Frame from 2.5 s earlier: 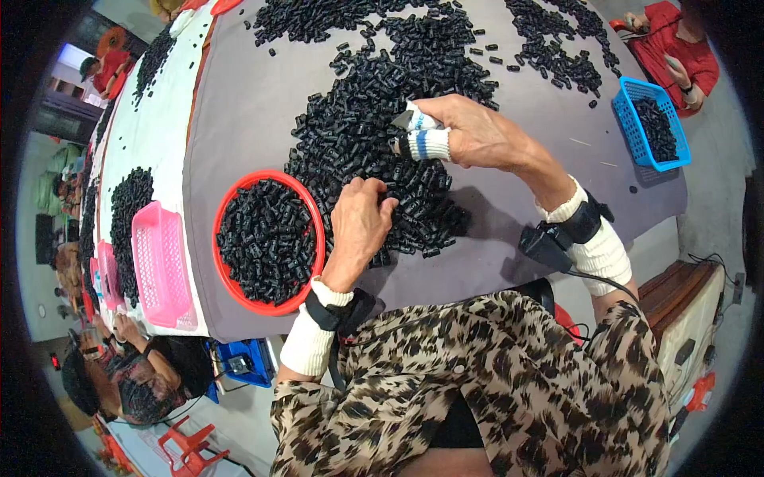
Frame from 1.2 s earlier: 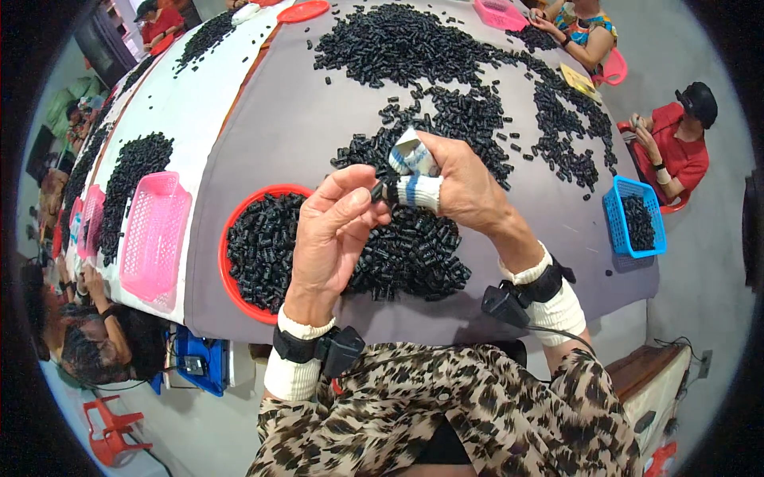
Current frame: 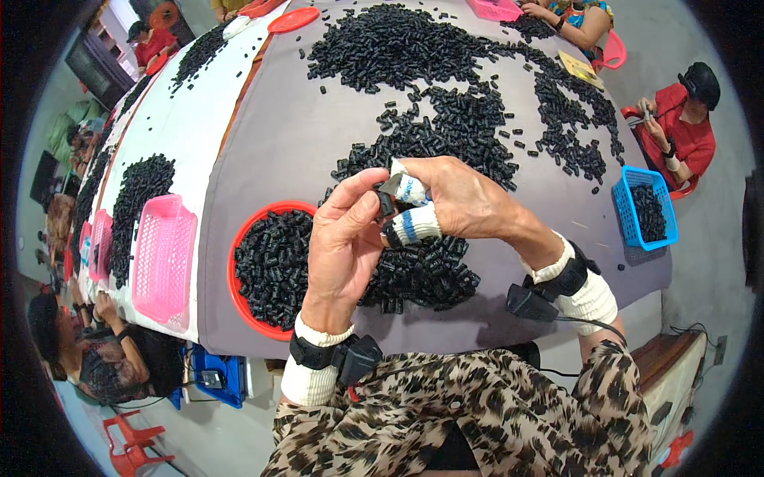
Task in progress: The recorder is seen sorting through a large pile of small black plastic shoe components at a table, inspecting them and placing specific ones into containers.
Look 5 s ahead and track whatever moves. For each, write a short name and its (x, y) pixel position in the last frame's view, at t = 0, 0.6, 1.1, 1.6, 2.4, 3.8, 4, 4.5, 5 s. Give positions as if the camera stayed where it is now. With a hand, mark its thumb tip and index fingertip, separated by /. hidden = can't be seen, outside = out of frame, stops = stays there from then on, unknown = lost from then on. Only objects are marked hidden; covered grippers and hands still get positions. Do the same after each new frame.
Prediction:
small metal trimming blade: (390, 185) (393, 187) (407, 179) (418, 179) (428, 181) (412, 196) (408, 198) (412, 192) (404, 198)
small black plastic piece: (386, 204) (392, 205) (391, 198) (396, 195) (400, 198) (409, 214) (406, 216) stops
left hand: (366, 195)/(378, 172) (375, 197)/(385, 174) (373, 191)/(384, 170) (380, 191)/(387, 171) (381, 192)/(394, 172) (392, 195)/(405, 180) (393, 197)/(403, 183) (384, 196)/(400, 181) (383, 196)/(399, 182)
right hand: (394, 231)/(398, 199) (400, 229)/(396, 195) (400, 223)/(408, 200) (410, 213)/(408, 202) (412, 214)/(416, 201) (406, 232)/(416, 211) (404, 232)/(411, 211) stops

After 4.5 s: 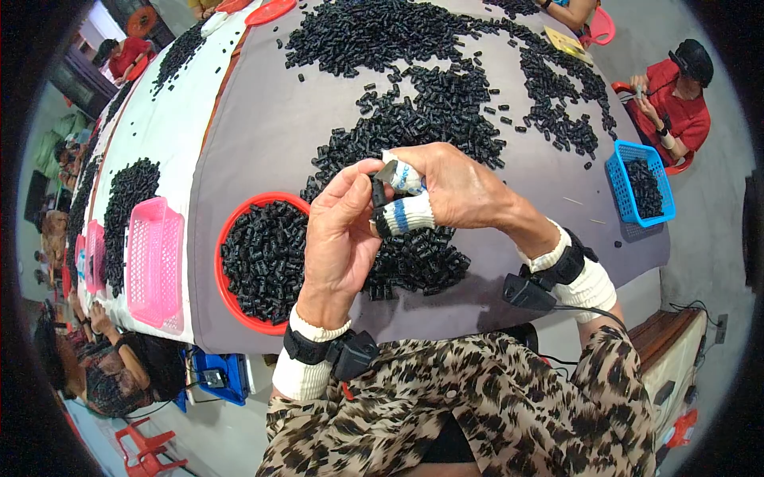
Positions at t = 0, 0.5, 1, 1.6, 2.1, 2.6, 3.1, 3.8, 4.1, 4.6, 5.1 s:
small metal trimming blade: (387, 173) (379, 179) (385, 168) (379, 174) (377, 188) (412, 157) (450, 163) (459, 171) (450, 172) (382, 160) (368, 169)
small black plastic piece: (378, 192) (377, 198) (376, 192) (374, 193) (348, 192) hidden hidden hidden hidden hidden hidden
small black plastic piece: hidden hidden hidden hidden hidden hidden hidden hidden hidden (348, 179) (360, 191)
left hand: (356, 178)/(373, 162) (355, 178)/(372, 164) (357, 181)/(370, 164) (351, 178)/(369, 163) (331, 180)/(344, 167) (366, 232)/(363, 219) (440, 266)/(447, 256) (394, 217)/(401, 209) (384, 191)/(382, 180) (324, 172)/(344, 154) (334, 178)/(353, 159)
right hand: (381, 221)/(393, 194) (378, 221)/(389, 196) (380, 219)/(394, 191) (375, 221)/(391, 196) (379, 222)/(393, 200) (420, 178)/(423, 180) (449, 180)/(453, 189) (461, 191)/(460, 195) (445, 189)/(452, 194) (372, 218)/(383, 184) (366, 224)/(382, 191)

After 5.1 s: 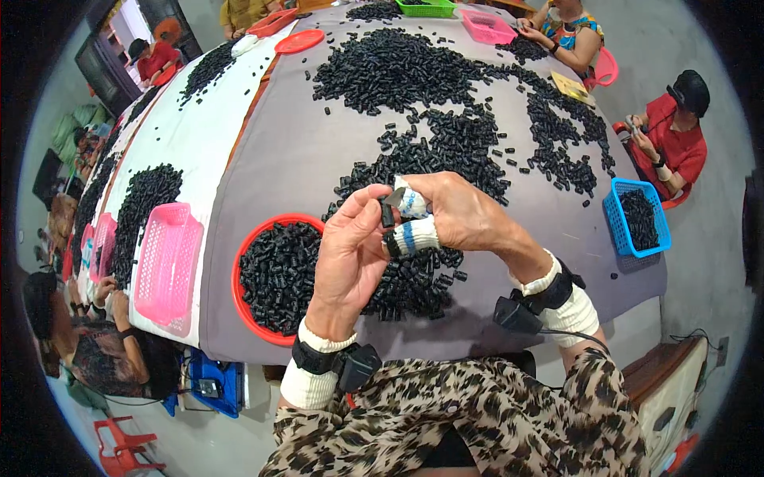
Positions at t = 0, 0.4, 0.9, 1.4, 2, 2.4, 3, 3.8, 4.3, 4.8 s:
small metal trimming blade: (394, 197) (393, 204) (410, 192) (421, 191) (406, 199) (404, 203) (405, 205) (404, 211) stops
small black plastic piece: (387, 213) (390, 216) (393, 207) (397, 205) (397, 214) (399, 219) stops
left hand: (366, 201)/(383, 187) (368, 199)/(385, 188) (373, 201)/(381, 185) (377, 199)/(395, 180) (379, 200)/(396, 186) (383, 199)/(399, 189) (387, 203)/(399, 194) (390, 205)/(400, 195) (386, 205)/(398, 196) (381, 207)/(397, 193)
right hand: (390, 240)/(403, 217) (390, 238)/(401, 219) (398, 230)/(403, 212) (407, 219)/(411, 210) (400, 236)/(410, 218) (397, 245)/(405, 219) stops

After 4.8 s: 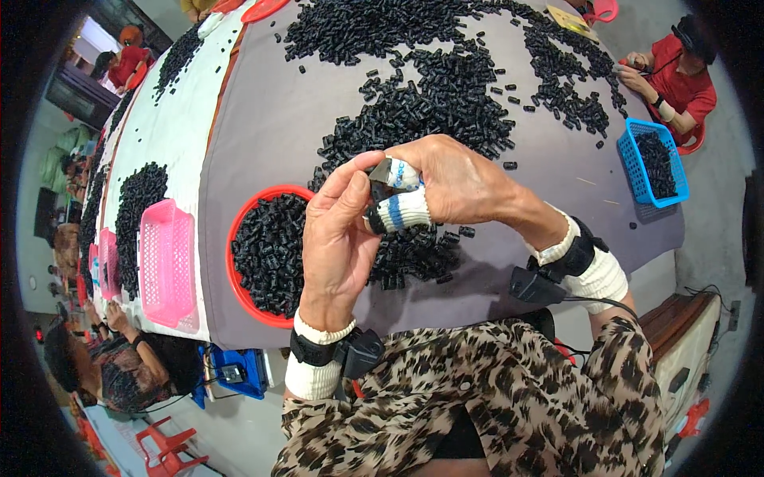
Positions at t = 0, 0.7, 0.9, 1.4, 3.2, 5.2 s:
small metal trimming blade: (380, 172) (383, 178) (379, 182) (380, 171) (383, 156) (383, 173)

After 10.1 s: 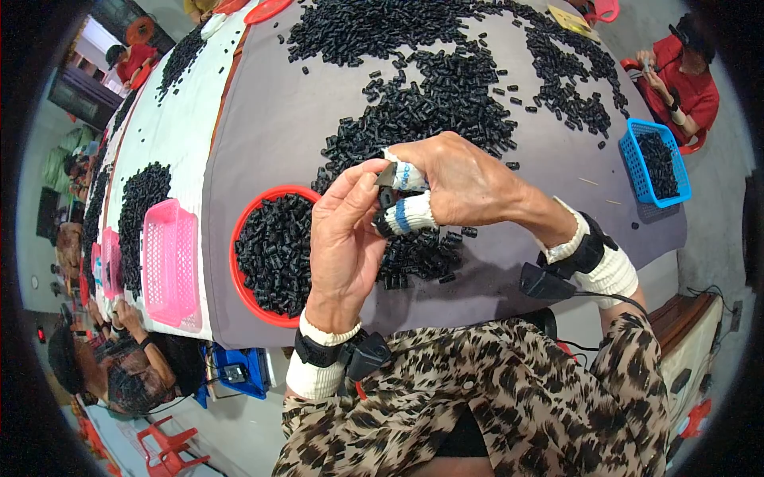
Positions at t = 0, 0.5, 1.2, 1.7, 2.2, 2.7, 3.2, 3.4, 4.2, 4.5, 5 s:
small metal trimming blade: (387, 175) (383, 183) (387, 183) (385, 182) (386, 178) (389, 192) (390, 180) (389, 185) (397, 171) (398, 169) (390, 175)
small black plastic piece: (387, 197) (381, 202) (386, 202) (382, 198) (381, 198) (383, 196) (384, 199) (384, 202) (380, 185) (388, 196) (318, 217)
left hand: (361, 180)/(381, 161) (364, 182)/(378, 167) (363, 183)/(382, 169) (356, 180)/(375, 164) (356, 184)/(376, 164) (355, 182)/(378, 168) (355, 183)/(377, 165) (355, 184)/(379, 166) (380, 189)/(383, 168) (380, 184)/(382, 164) (299, 205)/(312, 190)
right hand: (396, 218)/(407, 187) (388, 223)/(395, 201) (392, 223)/(407, 205) (392, 222)/(409, 202) (391, 220)/(408, 198) (395, 224)/(418, 201) (398, 224)/(410, 199) (393, 223)/(412, 201) (396, 214)/(407, 190) (395, 213)/(407, 188) (387, 213)/(406, 195)

